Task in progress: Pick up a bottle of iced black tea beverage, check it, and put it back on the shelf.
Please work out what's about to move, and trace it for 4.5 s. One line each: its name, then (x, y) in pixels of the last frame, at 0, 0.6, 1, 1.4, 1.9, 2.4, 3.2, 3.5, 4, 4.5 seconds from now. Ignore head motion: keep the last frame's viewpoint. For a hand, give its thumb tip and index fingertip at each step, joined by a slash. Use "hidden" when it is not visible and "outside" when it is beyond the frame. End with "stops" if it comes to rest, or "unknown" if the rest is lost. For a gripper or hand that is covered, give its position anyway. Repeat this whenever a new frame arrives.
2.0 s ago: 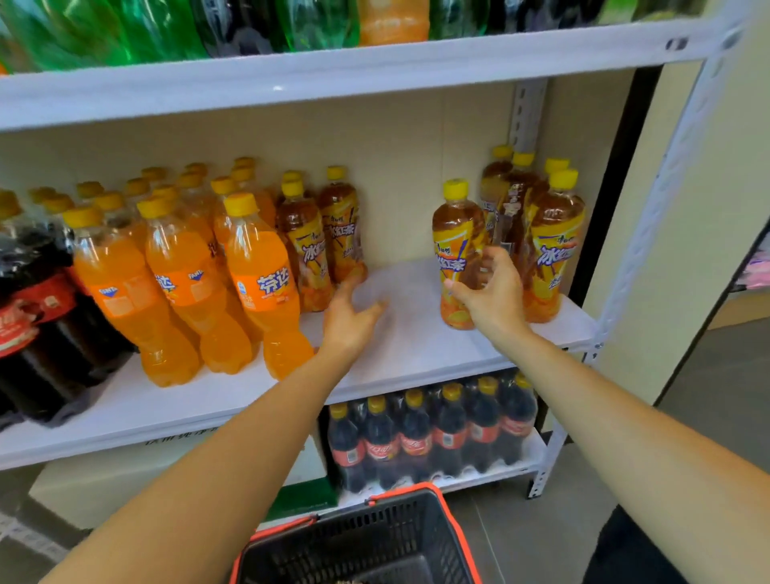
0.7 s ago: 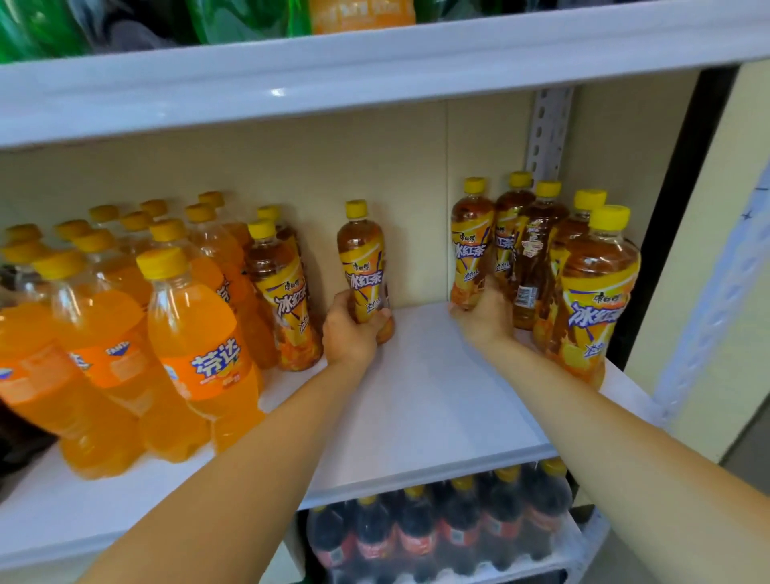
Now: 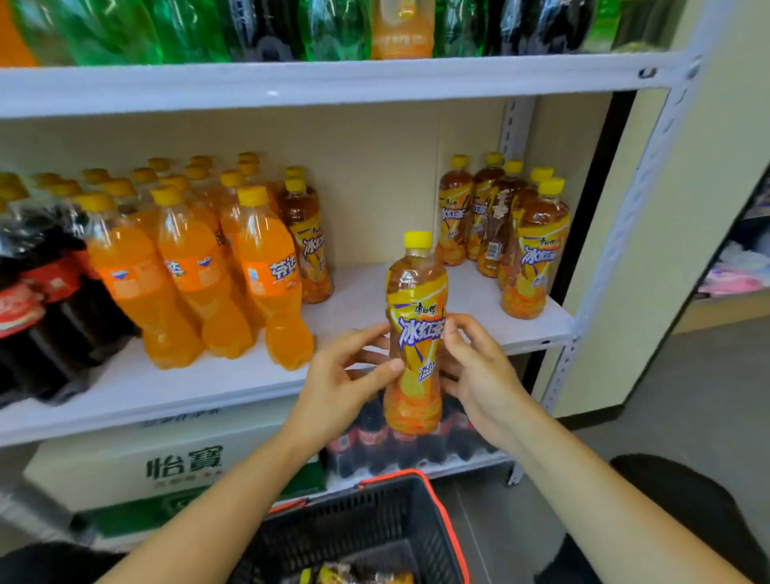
iced black tea bottle with yellow cap: (416, 335) (374, 416) (358, 428) (359, 427) (368, 438) (367, 444) (367, 440) (365, 438) (347, 416) (334, 393)
left hand: (400, 359)/(393, 321) (349, 388)/(355, 360) (355, 388)/(351, 360) (338, 385)/(346, 349) (348, 390)/(347, 345) (336, 393)/(346, 359) (342, 409)/(340, 356) (361, 436)/(369, 398) (357, 423)/(352, 387) (348, 398)/(331, 374)
right hand: (442, 323)/(426, 326) (392, 416)/(386, 400) (362, 451)/(359, 418) (374, 438)/(364, 418) (366, 467)/(378, 413) (377, 464)/(376, 407) (382, 429)/(378, 413) (385, 420)/(370, 412) (390, 414)/(388, 409) (412, 436)/(393, 433)

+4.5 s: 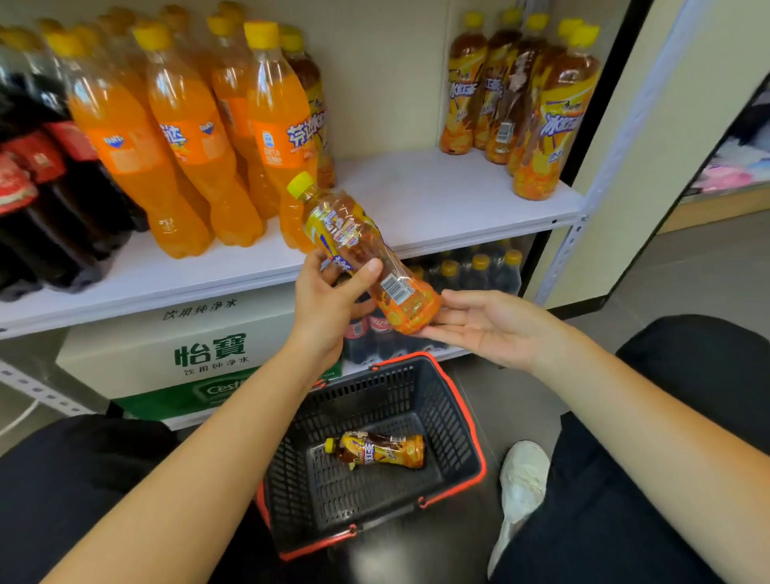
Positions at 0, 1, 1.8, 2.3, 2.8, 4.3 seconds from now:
iced black tea bottle with yellow cap: (365, 255) (391, 253) (417, 213) (478, 132) (471, 103) (475, 94)
iced black tea bottle with yellow cap: (312, 114) (312, 114) (312, 114) (312, 114) (327, 107) (423, 242)
left hand: (374, 266)/(352, 250) (387, 248)/(389, 244) (421, 238)/(408, 198) (381, 194)/(335, 159) (352, 155)/(316, 141) (384, 250)/(380, 224)
right hand: (436, 298)/(416, 301) (435, 322)/(448, 277) (423, 282)/(430, 239) (450, 192)/(478, 166) (455, 151)/(479, 139) (437, 288)/(426, 250)

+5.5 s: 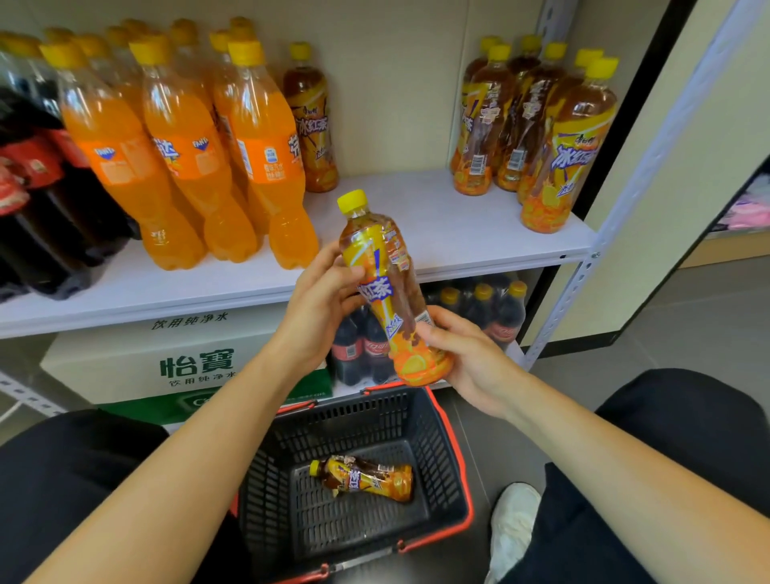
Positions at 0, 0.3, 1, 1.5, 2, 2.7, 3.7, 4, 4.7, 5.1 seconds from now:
iced black tea bottle with yellow cap: (392, 289) (389, 300) (405, 320) (397, 319) (399, 324) (399, 346) (443, 275) (435, 272) (437, 256) (422, 265)
left hand: (363, 274)/(367, 251) (377, 277)/(367, 248) (399, 292)/(390, 243) (378, 294)/(375, 285) (364, 278)/(377, 263) (371, 281)/(371, 245) (405, 350)/(403, 302) (398, 340)/(398, 293) (393, 311)/(396, 272) (399, 317)/(384, 271)
right hand: (413, 326)/(399, 317) (405, 335)/(397, 316) (390, 350)/(404, 302) (395, 353)/(409, 300) (390, 353)/(404, 299) (400, 371)/(393, 327) (444, 286)/(437, 273) (438, 298)/(433, 276) (444, 272)/(437, 253) (435, 272)/(425, 262)

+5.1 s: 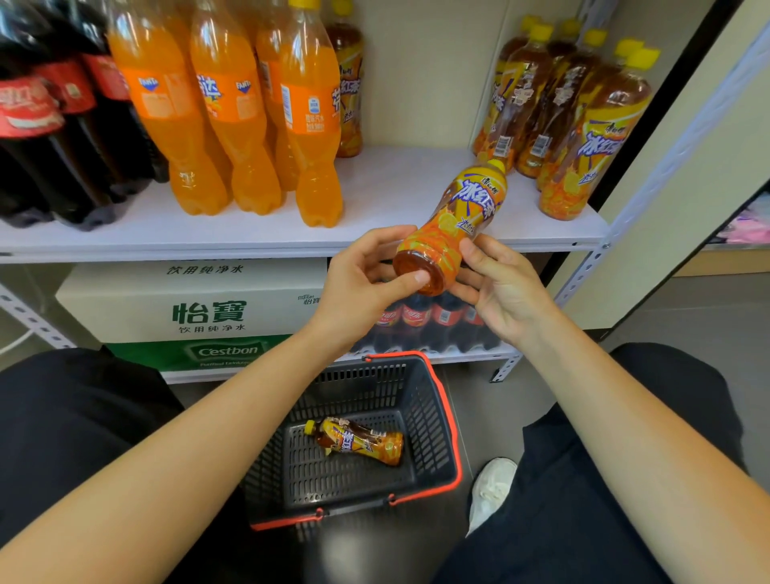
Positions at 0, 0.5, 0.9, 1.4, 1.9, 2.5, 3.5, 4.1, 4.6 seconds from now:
iced black tea bottle with yellow cap: (452, 229) (446, 232) (471, 211) (516, 138) (518, 130) (524, 123) (530, 116) stops
iced black tea bottle with yellow cap: (346, 81) (346, 81) (346, 81) (346, 81) (348, 83) (369, 88) (462, 164) (423, 265) (438, 261)
left hand: (423, 279)/(412, 233) (429, 285)/(413, 235) (407, 274)/(415, 226) (408, 180)/(402, 167) (372, 136)/(334, 131) (384, 133)/(348, 117) (451, 241)/(434, 201) (401, 319)/(400, 290) (413, 318)/(420, 305)
right hand: (461, 239)/(449, 231) (459, 241)/(442, 236) (469, 238)/(468, 214) (493, 187)/(546, 145) (496, 184)/(537, 151) (505, 182)/(528, 159) (458, 195)/(467, 157) (449, 243)/(424, 246) (461, 236)/(436, 235)

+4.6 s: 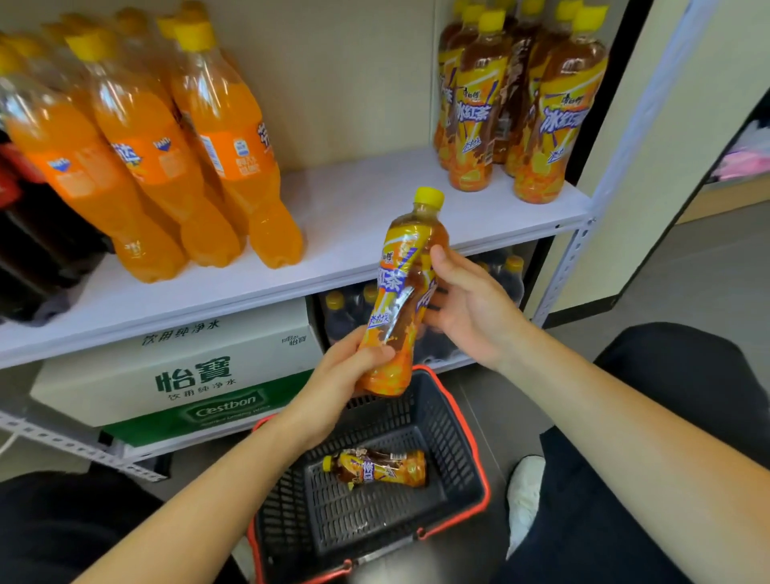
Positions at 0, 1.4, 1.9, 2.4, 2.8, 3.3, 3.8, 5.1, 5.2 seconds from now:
iced black tea bottle with yellow cap: (403, 293) (421, 316) (393, 301) (379, 300) (340, 266) (280, 268) (250, 277) (391, 175) (416, 167)
left hand: (394, 352)/(403, 331) (420, 358)/(408, 332) (398, 342)/(374, 293) (396, 341)/(360, 288) (352, 290)/(337, 263) (306, 273)/(286, 258) (257, 265)/(258, 245) (411, 215)/(355, 147) (433, 205)/(384, 140)
right hand: (428, 254)/(403, 255) (424, 263)/(412, 242) (425, 266)/(427, 226) (435, 258)/(430, 235) (408, 306)/(396, 312) (397, 316)/(376, 304) (348, 355)/(355, 287) (423, 270)/(420, 215) (465, 235)/(477, 195)

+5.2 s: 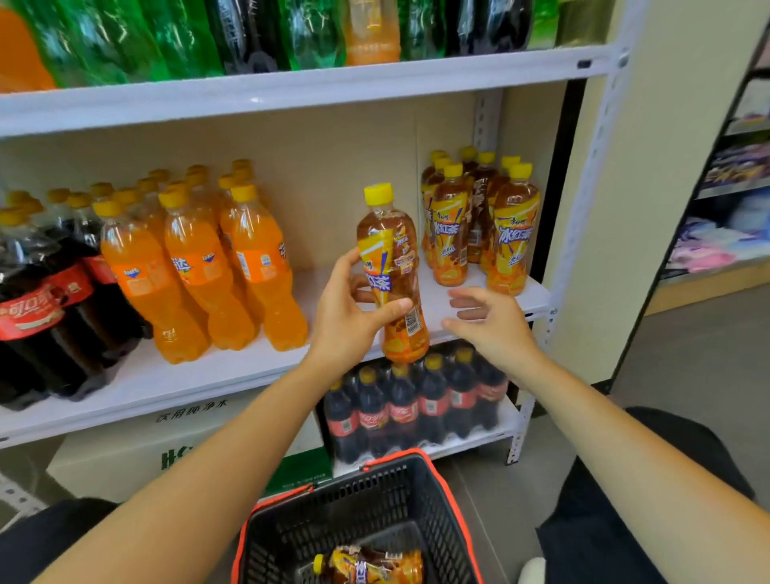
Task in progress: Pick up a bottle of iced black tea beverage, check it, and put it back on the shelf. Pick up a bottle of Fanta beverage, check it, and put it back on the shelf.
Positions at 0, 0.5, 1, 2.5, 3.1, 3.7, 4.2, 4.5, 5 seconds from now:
iced black tea bottle with yellow cap: (392, 275) (463, 240) (463, 238) (481, 231) stops
orange Fanta bottle: (262, 267) (262, 267) (262, 267) (262, 267) (262, 267) (278, 257) (356, 210) (355, 205) (333, 209)
orange Fanta bottle: (202, 271) (202, 271) (202, 271) (202, 271) (202, 271) (199, 265) (245, 258) (251, 256) (282, 257)
left hand: (408, 301)/(372, 254) (475, 263)/(444, 228) (471, 290)/(456, 250) (469, 254)/(455, 235) (332, 328)/(337, 318) (238, 316)/(192, 301) (276, 311)/(243, 294) (281, 313)/(254, 290) (305, 313)/(295, 288)
right hand: (440, 323)/(449, 292) (498, 268)/(523, 241) (512, 277)/(525, 252) (476, 282)/(534, 241) (406, 316)/(411, 298) (282, 317)/(293, 291) (346, 258)/(360, 246) (346, 253)/(364, 243) (315, 299)/(316, 279)

